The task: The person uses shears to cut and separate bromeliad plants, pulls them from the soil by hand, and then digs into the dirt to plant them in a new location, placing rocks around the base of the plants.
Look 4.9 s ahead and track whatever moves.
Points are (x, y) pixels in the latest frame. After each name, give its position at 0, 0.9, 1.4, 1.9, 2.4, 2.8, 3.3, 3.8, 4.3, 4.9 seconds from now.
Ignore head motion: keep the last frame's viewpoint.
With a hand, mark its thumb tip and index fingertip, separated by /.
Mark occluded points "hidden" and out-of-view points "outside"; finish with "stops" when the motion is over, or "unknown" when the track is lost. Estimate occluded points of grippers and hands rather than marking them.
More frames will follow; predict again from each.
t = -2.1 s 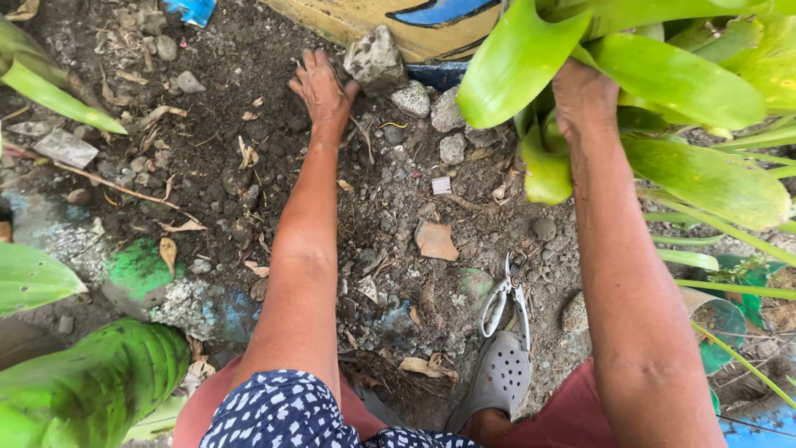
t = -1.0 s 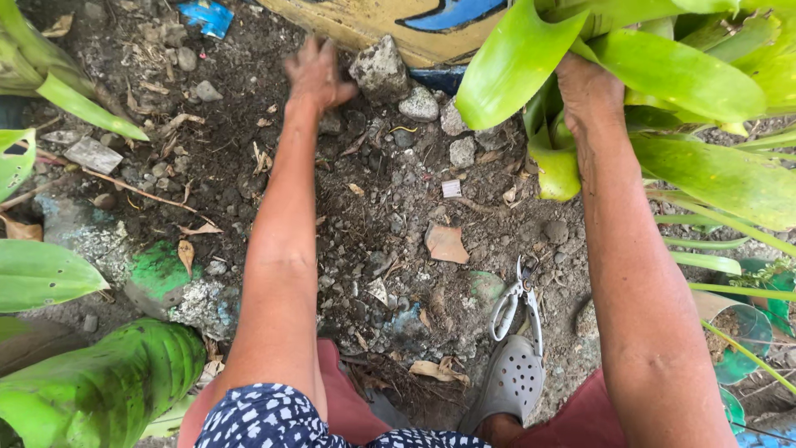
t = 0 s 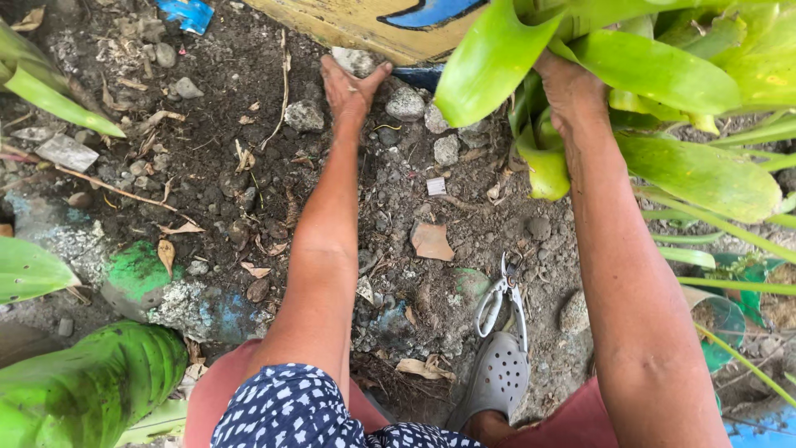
green bromeliad plant: (572, 27) (565, 14) (565, 15) (552, 20) (561, 17) (547, 24) (547, 14) (560, 12) (552, 12) (549, 5)
large angular gray rock: (356, 62) (363, 64) (365, 83) (371, 80) (365, 71) (362, 57) (372, 58) (370, 62) (366, 77) (366, 77)
rough fist-sized gray rock: (303, 117) (303, 117) (303, 117) (303, 117) (303, 117) (303, 117) (303, 117) (303, 117) (305, 112) (330, 42)
left hand: (397, 71)/(333, 49) (362, 72)/(339, 32) (339, 95)/(360, 58) (357, 112)/(364, 66) (381, 98)/(340, 49) (384, 82)/(340, 46) (391, 83)/(342, 35) (381, 85)/(332, 25) (294, 125)/(309, 86) (315, 60)/(332, 18)
right hand: (527, 45)/(555, 10) (523, 33)/outside (521, 35)/(548, 0) (515, 42)/(547, 5) (516, 47)/(538, 22) (509, 42)/(531, 12) (507, 41)/(532, 8) (513, 41)/(538, 8) (504, 38)/outside (503, 40)/outside

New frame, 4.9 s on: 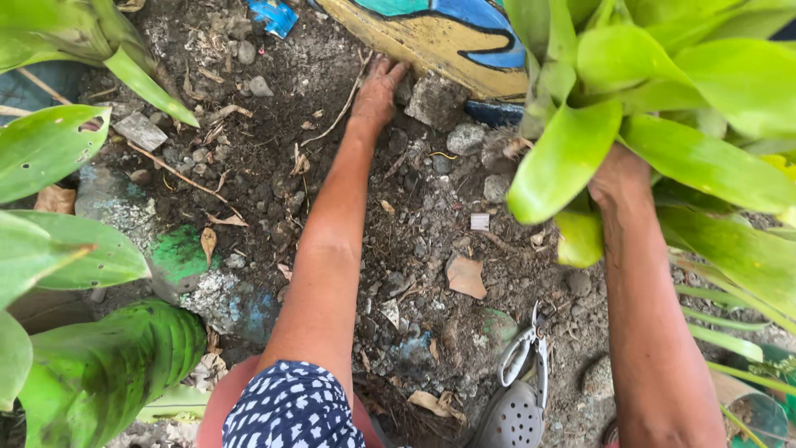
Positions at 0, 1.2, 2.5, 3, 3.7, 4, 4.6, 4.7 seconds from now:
green bromeliad plant: (622, 93) (547, 151) (580, 172) (593, 173) (601, 168) (601, 173) (614, 180) (618, 178)
rough fist-sized gray rock: (402, 87) hidden (393, 123) stops
left hand: (377, 94)/(401, 60) (326, 148)/(341, 142) (422, 182)/(424, 165) (431, 187)/(436, 167) (452, 142)/(459, 136) (448, 151)/(450, 140) (438, 165)/(455, 144) (434, 167)/(457, 144)
right hand: (572, 117)/(598, 81) (490, 153)/(517, 127) (547, 180)/(568, 164) (553, 184)/(575, 165) (560, 186)/(576, 171) (563, 184)/(576, 172) (574, 196)/(591, 177) (572, 195)/(588, 178)

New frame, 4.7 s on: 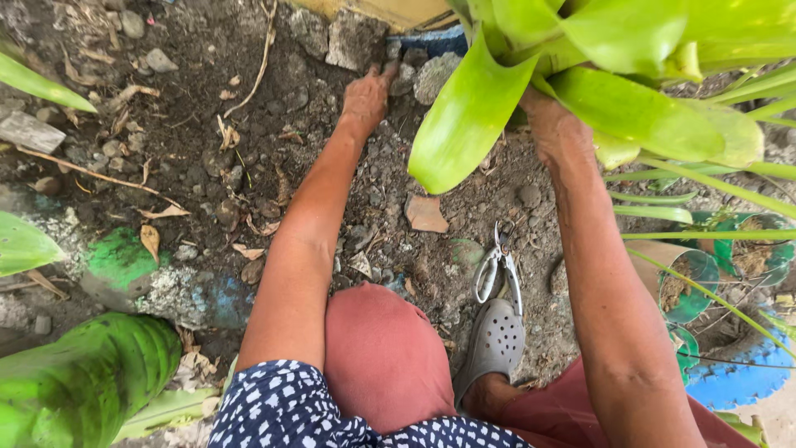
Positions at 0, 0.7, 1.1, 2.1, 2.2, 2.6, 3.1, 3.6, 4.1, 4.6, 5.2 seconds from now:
green bromeliad plant: (553, 50) (544, 67) (537, 72) (531, 56) (524, 53) (411, 31) (269, 136) (193, 280) (188, 337) outside outside
left hand: (373, 94)/(392, 62) (356, 147)/(353, 120) (352, 139)/(348, 108) (383, 70)/(375, 39) (376, 87)/(364, 74) (385, 158)/(338, 70) (284, 271)/(221, 176) (243, 386)/(107, 350) (287, 382)/(187, 358) outside outside
right hand: (511, 80)/(525, 58) (503, 83)/(529, 55) (497, 84)/(518, 56) (495, 85)/(506, 64) (490, 81)/(502, 58) (391, 96)/(405, 50) (290, 157)/(277, 99) (284, 272)/(256, 228) (237, 362)/(188, 337) outside outside

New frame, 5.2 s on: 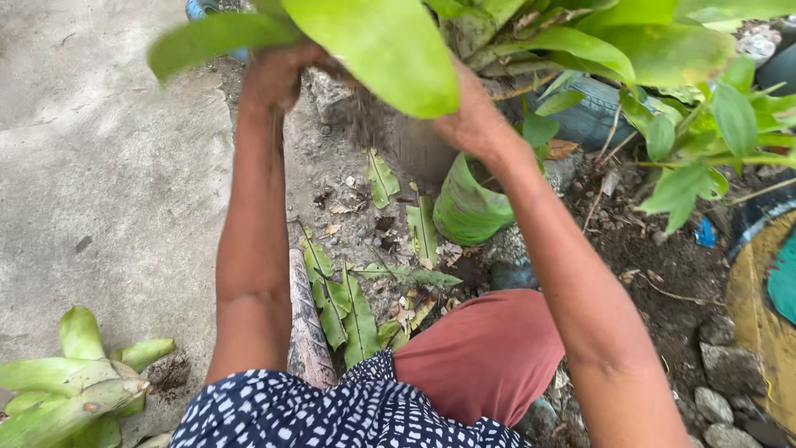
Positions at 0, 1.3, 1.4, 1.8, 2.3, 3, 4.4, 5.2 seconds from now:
green bromeliad plant: (361, 37) (433, 51) (428, 55) (353, 37) hidden hidden hidden hidden
left hand: (332, 58)/(339, 49) (360, 9)/(361, 5) (339, 14)/(340, 10) (304, 79)/(303, 75) (395, 132)/(394, 129) (636, 216)/(648, 227) (568, 243)/(578, 230) (569, 242)/(576, 239)
right hand: (410, 99)/(410, 34) (485, 96)/(481, 62) (467, 109)/(469, 68) (497, 136)/(494, 117) (674, 215)/(662, 205) (656, 318)/(649, 308) (619, 313)/(622, 308) (584, 244)/(604, 233)

